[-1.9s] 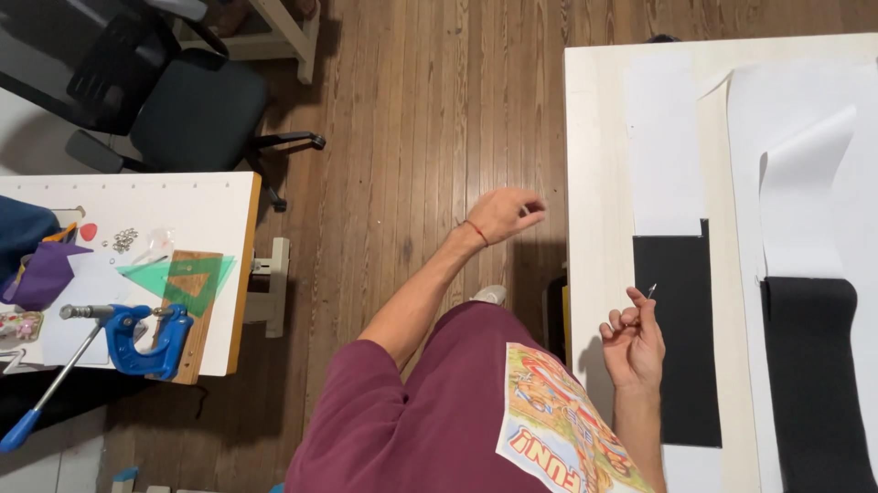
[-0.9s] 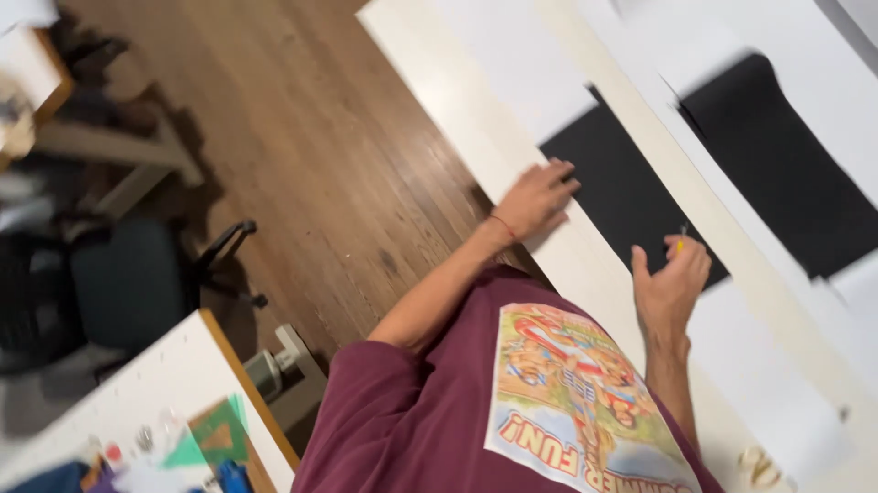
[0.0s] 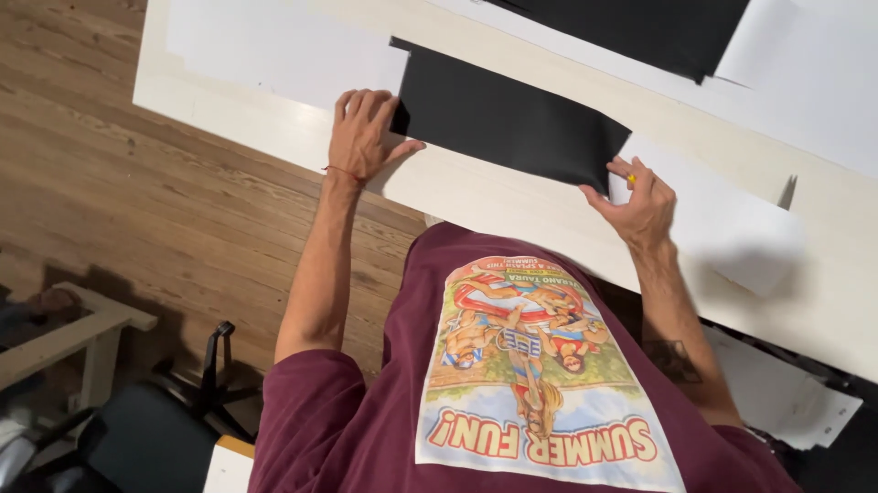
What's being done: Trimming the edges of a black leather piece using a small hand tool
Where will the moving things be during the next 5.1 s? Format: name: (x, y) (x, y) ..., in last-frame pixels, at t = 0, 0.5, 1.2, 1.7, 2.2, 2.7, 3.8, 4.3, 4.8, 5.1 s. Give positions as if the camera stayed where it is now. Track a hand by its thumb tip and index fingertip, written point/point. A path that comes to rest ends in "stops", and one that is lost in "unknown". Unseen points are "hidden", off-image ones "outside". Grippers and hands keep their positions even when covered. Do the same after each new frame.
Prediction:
yellow-handled seam ripper: (632, 177) (664, 160) (704, 121) (717, 148) (679, 129) (661, 252) (646, 287) (627, 271) (727, 225) (724, 183)
black leather strip with white ends: (508, 119) (513, 120) (506, 147) (534, 184) (571, 229) (607, 254) (615, 287) (600, 295) (597, 295) (601, 281)
left hand: (424, 145)/(396, 100) (430, 137)/(399, 93) (627, 198)/(627, 160) (610, 157)/(616, 161) (610, 188)/(607, 185) (601, 217)/(603, 215) (617, 258)/(619, 261) (635, 269)/(631, 267) (625, 258)/(617, 247) (625, 256)/(609, 248)
right hand: (580, 184)/(624, 164) (612, 198)/(659, 180) (644, 181)/(699, 150) (605, 159)/(683, 169) (610, 177)/(660, 166) (665, 259)/(657, 261) (642, 290)/(651, 301) (630, 278)/(607, 269) (613, 253)/(681, 264) (620, 229)/(687, 223)

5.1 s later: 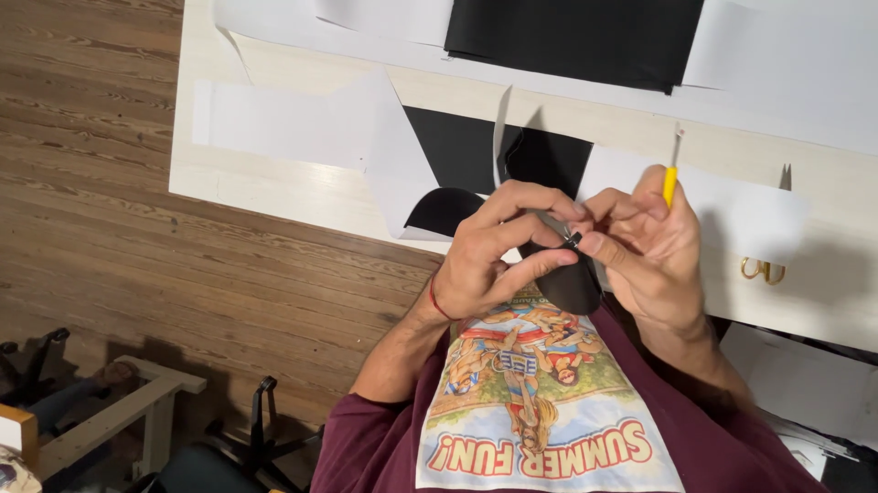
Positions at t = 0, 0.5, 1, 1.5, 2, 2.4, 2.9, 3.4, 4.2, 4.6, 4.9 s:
yellow-handled seam ripper: (671, 178) (659, 256) (604, 275) (596, 272) (665, 237) (699, 231) (680, 213) (668, 162) (612, 285) (614, 284) (601, 277)
black leather strip with white ends: (565, 283) (569, 275) (559, 285) (561, 288) (582, 265) (579, 231) (572, 251) (575, 267) (583, 284) (585, 288) (581, 294)
left hand: (577, 257)/(564, 253) (554, 247)/(532, 249) (561, 257)/(546, 253) (576, 267)/(561, 258) (569, 244)/(555, 238) (543, 211)/(532, 211) (583, 231)/(552, 236) (578, 246)/(550, 248) (573, 268)/(543, 263) (577, 272)/(546, 262) (577, 279)/(552, 262)
right hand: (586, 234)/(647, 219) (647, 266)/(646, 257) (602, 278)/(631, 278) (594, 281)/(602, 264) (660, 247)/(644, 250) (614, 225)/(670, 243) (581, 220)/(652, 236) (584, 219)/(647, 200) (619, 293)/(641, 287) (615, 288)/(645, 290) (607, 293)/(626, 282)

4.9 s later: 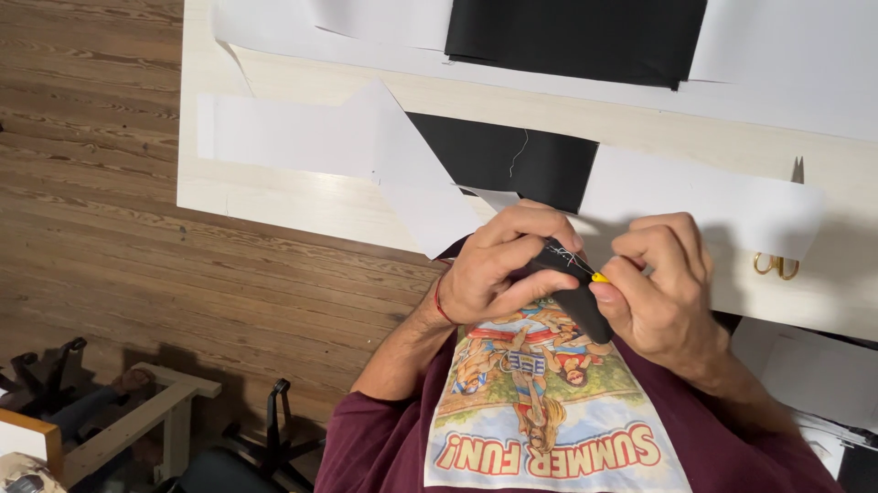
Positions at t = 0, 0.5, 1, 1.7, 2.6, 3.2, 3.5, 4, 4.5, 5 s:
yellow-handled seam ripper: (597, 277) (638, 247) (656, 189) (605, 285) (600, 290) (650, 271) (695, 244) (639, 179) (598, 285) (599, 284)
black leather strip with white ends: (575, 296) (592, 292) (587, 283) (571, 293) (566, 299) (590, 292) (587, 272) (570, 292) stops
left hand: (570, 281)/(545, 265) (583, 278)/(555, 268) (586, 279)/(548, 270) (555, 270)/(518, 264) (566, 287)/(535, 280) (583, 282)/(567, 274) (584, 276)/(539, 256) (577, 279)/(558, 269) (551, 272)/(541, 250) (559, 276)/(543, 256)
right hand: (602, 293)/(623, 281) (635, 266)/(629, 276) (584, 253)/(643, 233) (618, 291)/(640, 289) (605, 309)/(614, 294) (646, 286)/(627, 287) (594, 258)/(670, 265) (582, 254)/(632, 220) (606, 290)/(626, 290) (605, 293)/(623, 284)

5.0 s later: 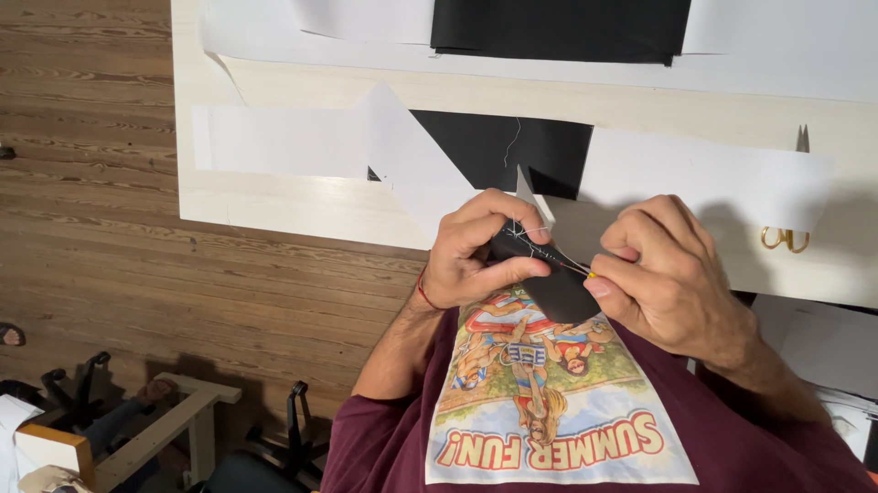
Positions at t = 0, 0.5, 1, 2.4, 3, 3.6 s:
yellow-handled seam ripper: (590, 275) (577, 277) (649, 236) (597, 271) (584, 267) (682, 225)
black leather strip with white ends: (557, 290) (552, 295) (563, 279) (551, 283) (548, 274) (551, 249)
left hand: (547, 271)/(531, 251) (562, 279)/(529, 269) (563, 271)/(541, 251) (552, 276)/(538, 259) (568, 283)/(557, 262) (572, 272)/(553, 237)
right hand: (595, 285)/(615, 274) (585, 288)/(590, 284) (576, 262)/(633, 272) (602, 272)/(633, 273) (585, 279)/(597, 273) (582, 241)/(661, 250)

